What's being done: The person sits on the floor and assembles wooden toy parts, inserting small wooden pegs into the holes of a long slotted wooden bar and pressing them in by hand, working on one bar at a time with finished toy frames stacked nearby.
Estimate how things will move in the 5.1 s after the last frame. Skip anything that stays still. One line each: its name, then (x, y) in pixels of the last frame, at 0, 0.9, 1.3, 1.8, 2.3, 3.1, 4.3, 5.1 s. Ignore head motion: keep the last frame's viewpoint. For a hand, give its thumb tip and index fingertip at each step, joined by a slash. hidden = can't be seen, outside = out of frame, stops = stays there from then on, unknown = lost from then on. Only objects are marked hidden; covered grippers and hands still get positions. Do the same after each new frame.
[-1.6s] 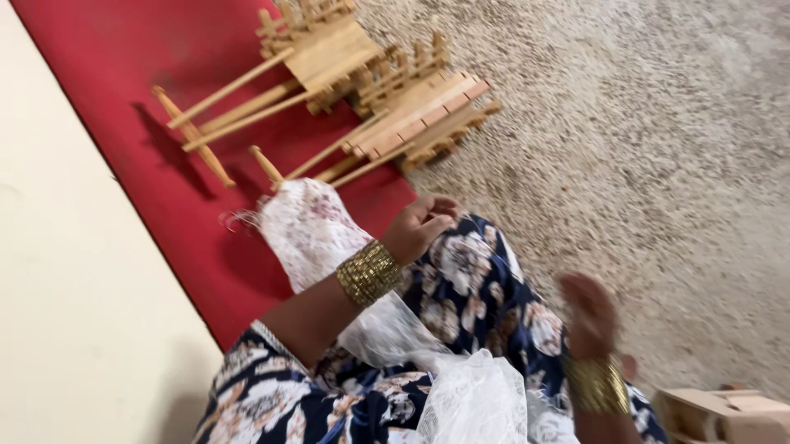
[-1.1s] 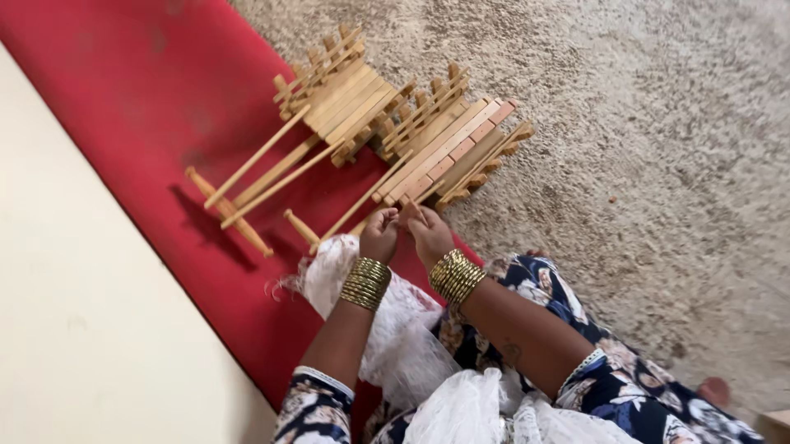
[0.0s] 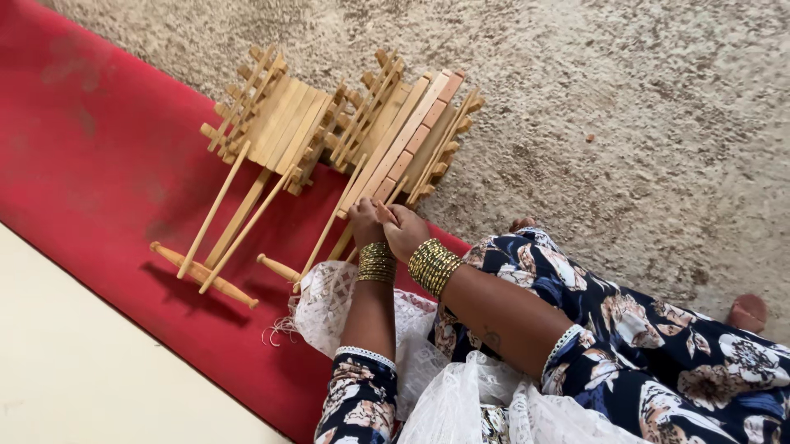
long grooved wooden bar: (420, 137) (403, 146) (372, 144) (617, 110) (739, 216) (652, 179) (664, 191) (608, 169)
small reddish sandpaper piece: (384, 213) hidden hidden hidden hidden (750, 236) (723, 256) (702, 265)
left hand: (383, 199)/(370, 196) (370, 209)/(378, 218) (373, 252)/(374, 213) (609, 271)/(598, 248) outside (691, 213)/(691, 219) (695, 232)/(696, 223) (650, 197)/(650, 194)
right hand: (385, 219)/(382, 214) (384, 195)/(391, 174) (371, 208)/(379, 177) (624, 278)/(647, 235) (765, 296)/outside (760, 249)/(765, 244) (730, 268)/(726, 254) (704, 283)/(700, 275)

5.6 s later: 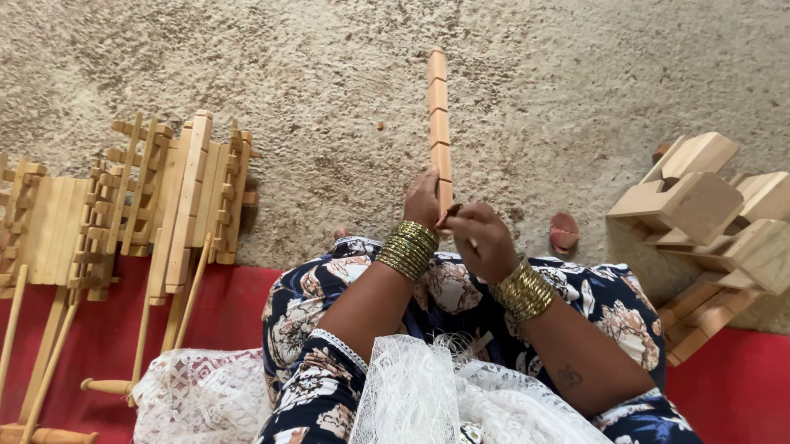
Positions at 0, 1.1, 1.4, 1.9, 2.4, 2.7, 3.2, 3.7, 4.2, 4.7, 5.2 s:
long grooved wooden bar: (439, 139) (498, 174) (476, 160) (510, 148) (478, 145) (484, 148) (489, 162) (460, 141) (413, 112) (452, 139) (493, 163)
small reddish sandpaper piece: (449, 215) (504, 176) (477, 178) (514, 172) (476, 168) (480, 167) (505, 147) (463, 168) (421, 200) (450, 172) hidden
left hand: (428, 174)/(440, 173) (490, 218)/(490, 206) (471, 211)/(482, 185) (486, 238)/(486, 183) (455, 189)/(468, 180) (456, 192)/(464, 176) (467, 210)/(476, 208) (450, 187)/(451, 192) (429, 172)/(418, 158) (432, 167)/(451, 187) (484, 231)/(481, 205)
right hand: (456, 227)/(447, 223) (509, 184)/(502, 164) (478, 198)/(471, 181) (514, 175)/(513, 154) (466, 184)/(467, 178) (473, 179)/(473, 183) (506, 165)/(501, 151) (462, 178)/(462, 184) (429, 216)/(422, 219) (449, 187)/(448, 187) (503, 155)/(497, 141)

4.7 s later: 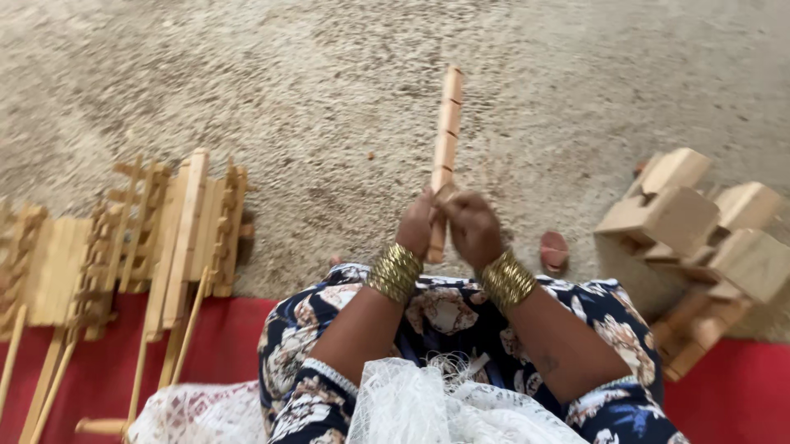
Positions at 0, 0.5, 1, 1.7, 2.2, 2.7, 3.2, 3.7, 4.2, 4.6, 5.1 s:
long grooved wooden bar: (444, 164) (484, 184) (494, 176) (444, 168) (406, 147) (459, 172) (451, 163) (448, 160) (435, 167) (446, 172) (457, 174)
small reddish sandpaper piece: (444, 195) hidden hidden hidden hidden hidden hidden (478, 174) (442, 189) (453, 186) (467, 183)
left hand: (427, 192)/(446, 210) (481, 250)/(476, 225) (472, 256)/(481, 218) (427, 191)/(446, 208) (384, 177)/(417, 193) (439, 204)/(452, 229) (437, 197)/(448, 209) (442, 198)/(452, 211) (426, 194)/(443, 209) (436, 201)/(446, 206) (446, 204)/(454, 217)
right hand: (444, 209)/(443, 210) (493, 177)/(487, 164) (496, 176)/(485, 168) (436, 205)/(430, 197) (427, 237)/(413, 223) (465, 187)/(463, 173) (453, 184)/(449, 181) (479, 181)/(482, 177) (432, 209)/(433, 202) (446, 200)/(445, 191) (464, 194)/(454, 185)

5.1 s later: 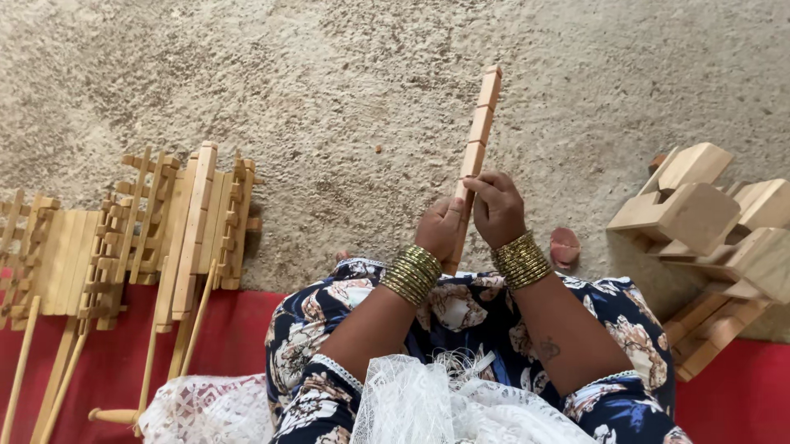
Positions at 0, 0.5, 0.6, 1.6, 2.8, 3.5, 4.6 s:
long grooved wooden bar: (470, 169) (470, 170) (473, 175) (490, 195) (466, 167) (442, 152) (414, 153)
left hand: (458, 199)/(466, 212) (463, 201)/(470, 205) (475, 216)/(474, 203) (485, 248)/(482, 213) (457, 193)/(467, 201) (431, 182)/(431, 172) (413, 181)/(434, 187)
right hand: (478, 190)/(468, 181) (490, 175)/(487, 172) (485, 178)/(482, 174) (510, 170)/(505, 168) (478, 181)/(476, 178) (452, 203)/(446, 200) (440, 210)/(435, 214)

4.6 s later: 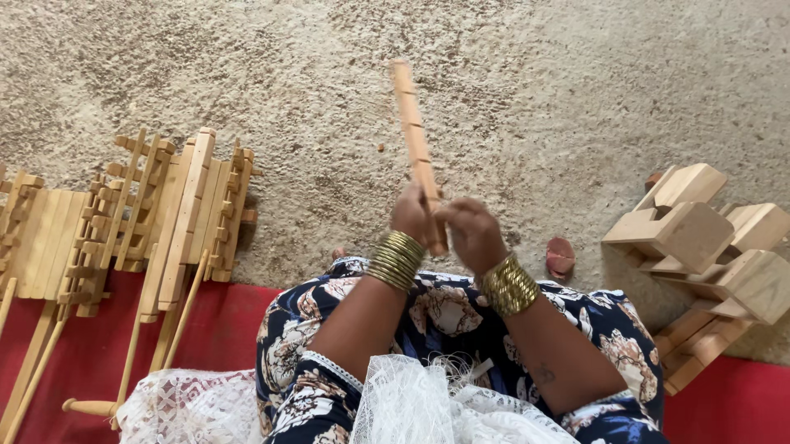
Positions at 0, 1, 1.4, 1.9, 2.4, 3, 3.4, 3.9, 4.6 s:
long grooved wooden bar: (418, 155) (434, 156) (433, 154) (430, 158) (469, 190) (478, 213) (453, 214) (448, 171) (454, 194)
left hand: (416, 184)/(436, 191) (424, 190)/(440, 196) (422, 181)/(437, 180) (421, 183)/(440, 184) (462, 202)/(475, 216) (477, 227)/(483, 221) (452, 208)/(457, 218) (431, 178)/(453, 173) (411, 185)/(422, 181)
right hand: (442, 215)/(437, 218) (445, 219)/(439, 214) (456, 210)/(451, 207) (454, 209)/(448, 206) (476, 190)/(471, 185) (507, 187)/(498, 171) (468, 206)/(454, 195) (481, 190)/(474, 168) (436, 210)/(430, 192)

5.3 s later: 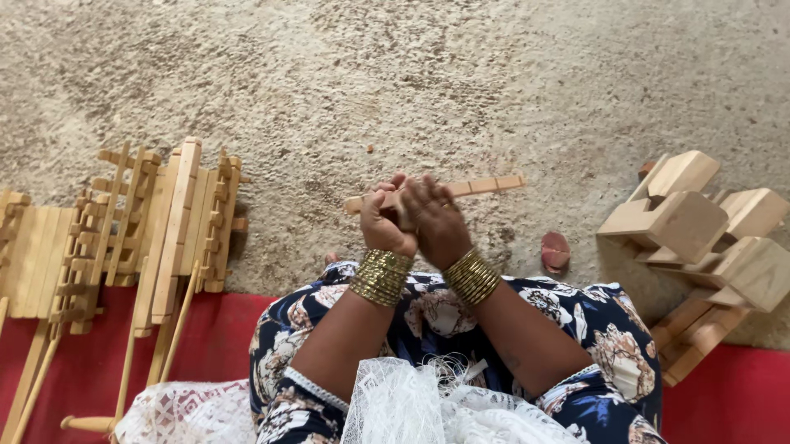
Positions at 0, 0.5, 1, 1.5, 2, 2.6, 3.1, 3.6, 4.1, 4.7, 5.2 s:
long grooved wooden bar: (437, 192) (432, 188) (420, 185) (443, 196) (427, 195) (428, 202) (465, 206) (426, 197) (430, 201) (423, 194) (421, 195)
small reddish sandpaper piece: hidden hidden hidden hidden hidden (481, 202) (479, 200) (477, 198) hidden hidden (464, 190)
left hand: (382, 192)/(386, 189) (377, 184)/(389, 184) (370, 184)/(374, 181) (416, 191)/(404, 188) (382, 195)/(369, 186) (378, 191)/(379, 191) (418, 190)/(418, 186) (338, 179)/(352, 177) (379, 194)/(374, 193) (341, 179)/(352, 186) (352, 178)/(359, 183)
right hand: (410, 213)/(407, 194) (416, 209)/(417, 191) (478, 183)/(483, 172) (421, 200)/(427, 183) (449, 187)/(457, 175) (478, 214)/(481, 193) (436, 210)/(430, 202) (477, 202)/(480, 184) (435, 207)/(423, 186) (453, 206)/(449, 189) (467, 191)/(467, 188)

